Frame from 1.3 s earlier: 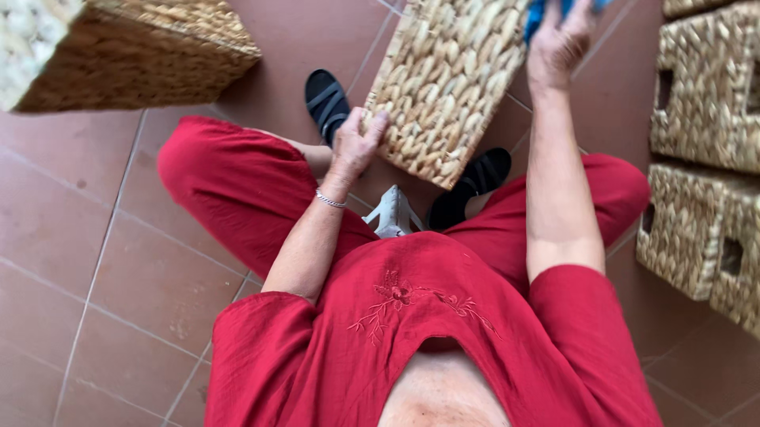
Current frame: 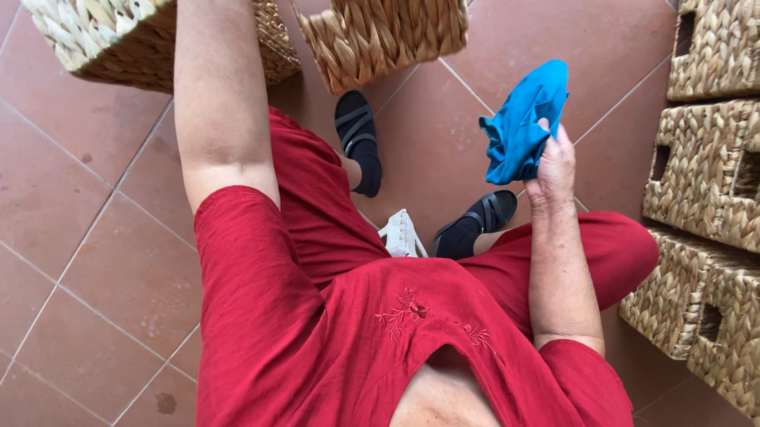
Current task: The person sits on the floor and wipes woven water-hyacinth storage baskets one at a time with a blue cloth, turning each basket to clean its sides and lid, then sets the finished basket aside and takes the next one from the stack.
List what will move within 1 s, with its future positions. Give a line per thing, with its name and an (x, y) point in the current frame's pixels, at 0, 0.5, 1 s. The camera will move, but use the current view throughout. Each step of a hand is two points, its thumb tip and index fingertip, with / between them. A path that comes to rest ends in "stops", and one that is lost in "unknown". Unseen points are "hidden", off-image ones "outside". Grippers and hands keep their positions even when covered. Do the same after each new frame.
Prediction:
blue cloth: (524, 121) (520, 127) (581, 161)
right hand: (543, 120)/(532, 108) (538, 127)/(530, 116) (602, 170)/(594, 151)

